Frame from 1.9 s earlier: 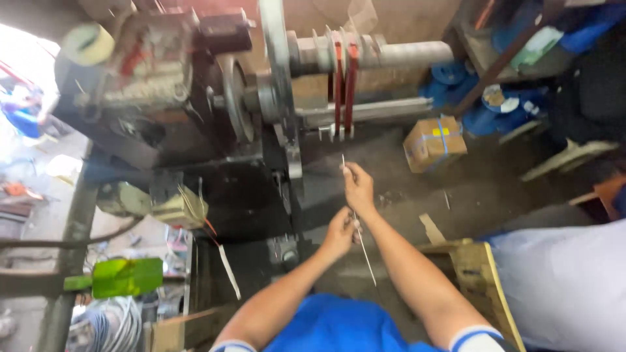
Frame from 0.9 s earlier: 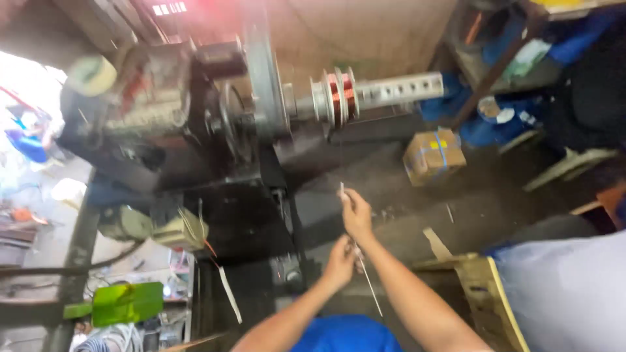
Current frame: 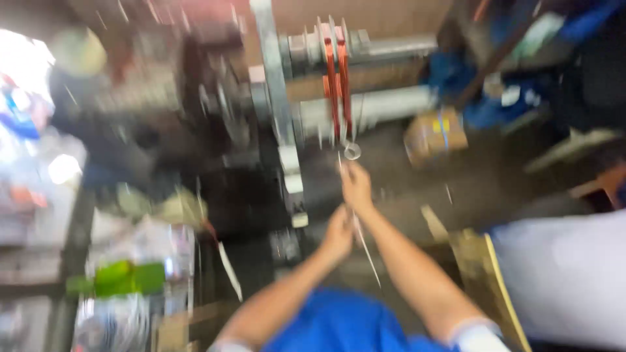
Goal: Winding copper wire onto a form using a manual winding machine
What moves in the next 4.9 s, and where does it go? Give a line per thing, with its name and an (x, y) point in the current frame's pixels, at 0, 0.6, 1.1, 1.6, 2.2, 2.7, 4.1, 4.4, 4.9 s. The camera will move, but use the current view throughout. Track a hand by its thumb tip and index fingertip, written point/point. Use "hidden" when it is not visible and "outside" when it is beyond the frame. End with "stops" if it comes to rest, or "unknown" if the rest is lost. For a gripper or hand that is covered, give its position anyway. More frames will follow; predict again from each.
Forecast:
thin white wire guide sleeve: (357, 223) (357, 221) (356, 221) (356, 224) (356, 220) (354, 220) (356, 218) (356, 207) (358, 197)
left hand: (354, 218)/(357, 216) (358, 219)/(358, 217) (356, 220)/(358, 215) (356, 222)/(358, 217) (356, 220)/(358, 216) (356, 220)/(357, 216) (358, 219)/(359, 215) (358, 209)/(359, 204) (156, 93)/(160, 103)
right hand: (342, 167)/(338, 167) (341, 165)/(337, 164) (342, 166)/(337, 163) (341, 167)/(334, 165) (342, 166)/(336, 163) (342, 168)/(337, 164) (344, 166)/(338, 162) (344, 152)/(337, 149) (344, 143)/(339, 142)

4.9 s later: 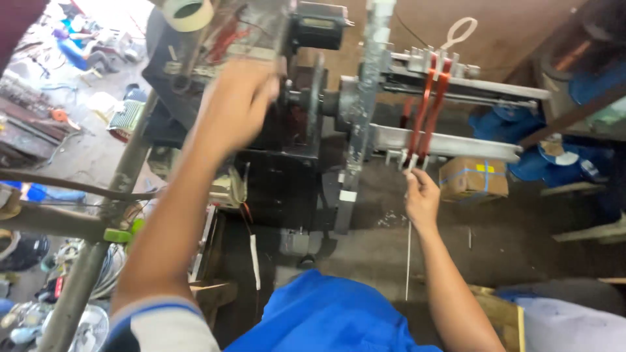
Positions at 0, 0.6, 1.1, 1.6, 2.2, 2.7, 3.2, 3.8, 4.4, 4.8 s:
thin white wire guide sleeve: (409, 233) (406, 217) (423, 211) (419, 211) (385, 226) (382, 244) (385, 265) (386, 264) (382, 270) (379, 267)
left hand: (268, 88)/(266, 97) (257, 64)/(243, 49) (352, 81)/(356, 82) (426, 55)/(429, 62) (375, 182)/(385, 177) (384, 268)/(385, 269) (402, 318)/(401, 325) (396, 316)/(400, 318) (389, 320)/(389, 327) (390, 314)/(396, 314)
right hand: (410, 174)/(405, 172) (402, 172)/(397, 171) (411, 169)/(406, 169) (413, 182)/(405, 175) (379, 203)/(373, 198) (378, 205)/(374, 203) (375, 212)/(370, 211) (383, 208)/(378, 204) (384, 213)/(379, 208) (380, 212)/(374, 209)

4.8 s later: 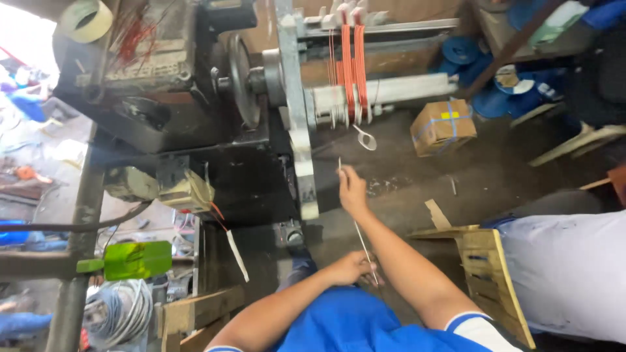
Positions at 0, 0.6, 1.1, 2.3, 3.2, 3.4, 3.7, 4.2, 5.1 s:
thin white wire guide sleeve: (356, 225) (353, 214) (353, 206) (355, 203) (355, 201) (352, 198) (352, 201) (352, 193) (350, 196)
left hand: (378, 266)/(384, 265) (360, 238)/(364, 232) (361, 226)/(362, 223) (361, 224)/(361, 226) (360, 219)/(362, 220) (360, 220)/(361, 219) (358, 220)/(359, 222) (362, 217)/(364, 213) (364, 227)/(365, 215)
right hand: (343, 172)/(337, 171) (341, 159)/(338, 166) (340, 153)/(335, 153) (340, 148)/(334, 151) (341, 145)/(337, 145) (340, 143)/(335, 143) (340, 145)/(336, 148) (340, 137)/(335, 135) (337, 139)/(333, 137)

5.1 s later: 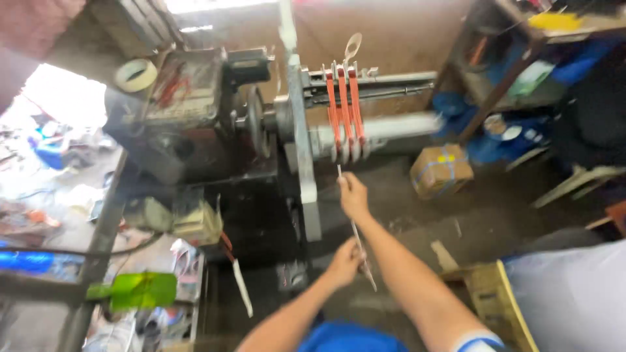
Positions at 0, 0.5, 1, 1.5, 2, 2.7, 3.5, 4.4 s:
left hand: (370, 262)/(370, 250) (370, 261)/(370, 257) (367, 257)/(367, 257) (364, 259)/(361, 261) (363, 254)/(362, 254) (370, 263)/(371, 257) (373, 264)/(376, 256) (366, 254)/(366, 252)
right hand: (341, 178)/(338, 177) (343, 182)/(339, 183) (344, 180)/(341, 180) (346, 187)/(343, 193) (343, 182)/(339, 184) stops

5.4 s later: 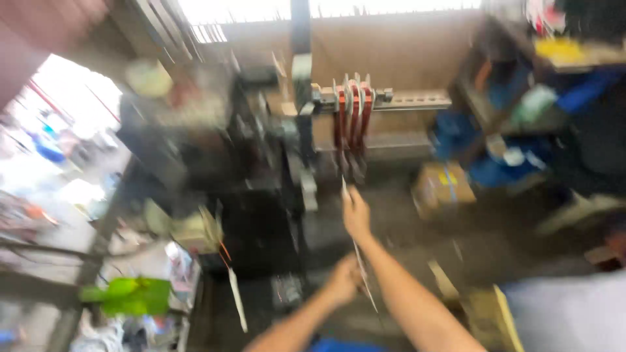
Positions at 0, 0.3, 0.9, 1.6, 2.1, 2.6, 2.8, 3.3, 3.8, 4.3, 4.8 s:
left hand: (367, 273)/(368, 271) (369, 275)/(371, 270) (364, 276)/(365, 269) (358, 276)/(359, 278) (360, 275)/(363, 275) (360, 274)/(364, 272) (359, 273)/(364, 270) (357, 270)/(363, 269) (359, 269)/(365, 267) (355, 289)/(353, 273) (340, 224)/(337, 224)
right hand: (344, 193)/(346, 188) (348, 196)/(343, 195) (344, 196)/(339, 194) (344, 201)/(343, 197) (345, 200)/(342, 202) (346, 199)/(341, 200) (346, 199)/(341, 200) (346, 197)/(340, 198) (346, 194)/(340, 195) (346, 196)/(341, 197) (344, 204)/(340, 201)

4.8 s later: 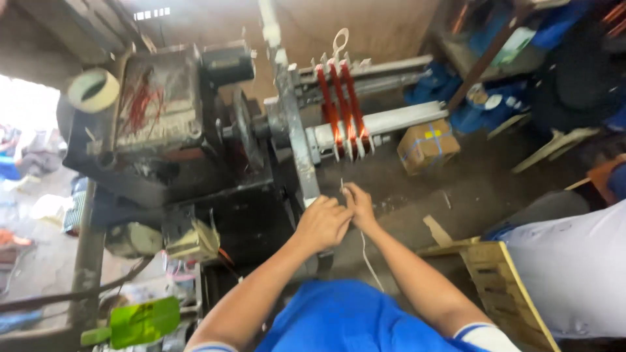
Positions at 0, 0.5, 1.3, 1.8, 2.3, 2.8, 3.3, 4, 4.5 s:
thin white wire guide sleeve: (362, 237) (366, 230) (362, 191) stops
metal winding form with copper coils: (341, 108) (343, 104) (352, 101) (349, 90) (348, 86) (358, 95) (339, 101) (343, 98) (343, 93)
short copper tie wire: hidden hidden hidden hidden (135, 102) (191, 61) (351, 118) (331, 119) (333, 118)
left hand: (350, 220)/(346, 220) (332, 117)/(322, 104) (333, 111)/(334, 100) (335, 115)/(341, 109) (334, 124)/(340, 126) (335, 126)/(338, 103) (329, 118)/(333, 109) (329, 119)/(325, 106) (329, 117)/(328, 112)
right hand: (345, 190)/(340, 188) (344, 192)/(341, 191) (368, 174)/(370, 175) (160, 104)/(154, 99) (155, 108)/(153, 107) (192, 58)/(194, 55) (357, 115)/(356, 114) (336, 107)/(332, 110) (336, 113)/(339, 111)

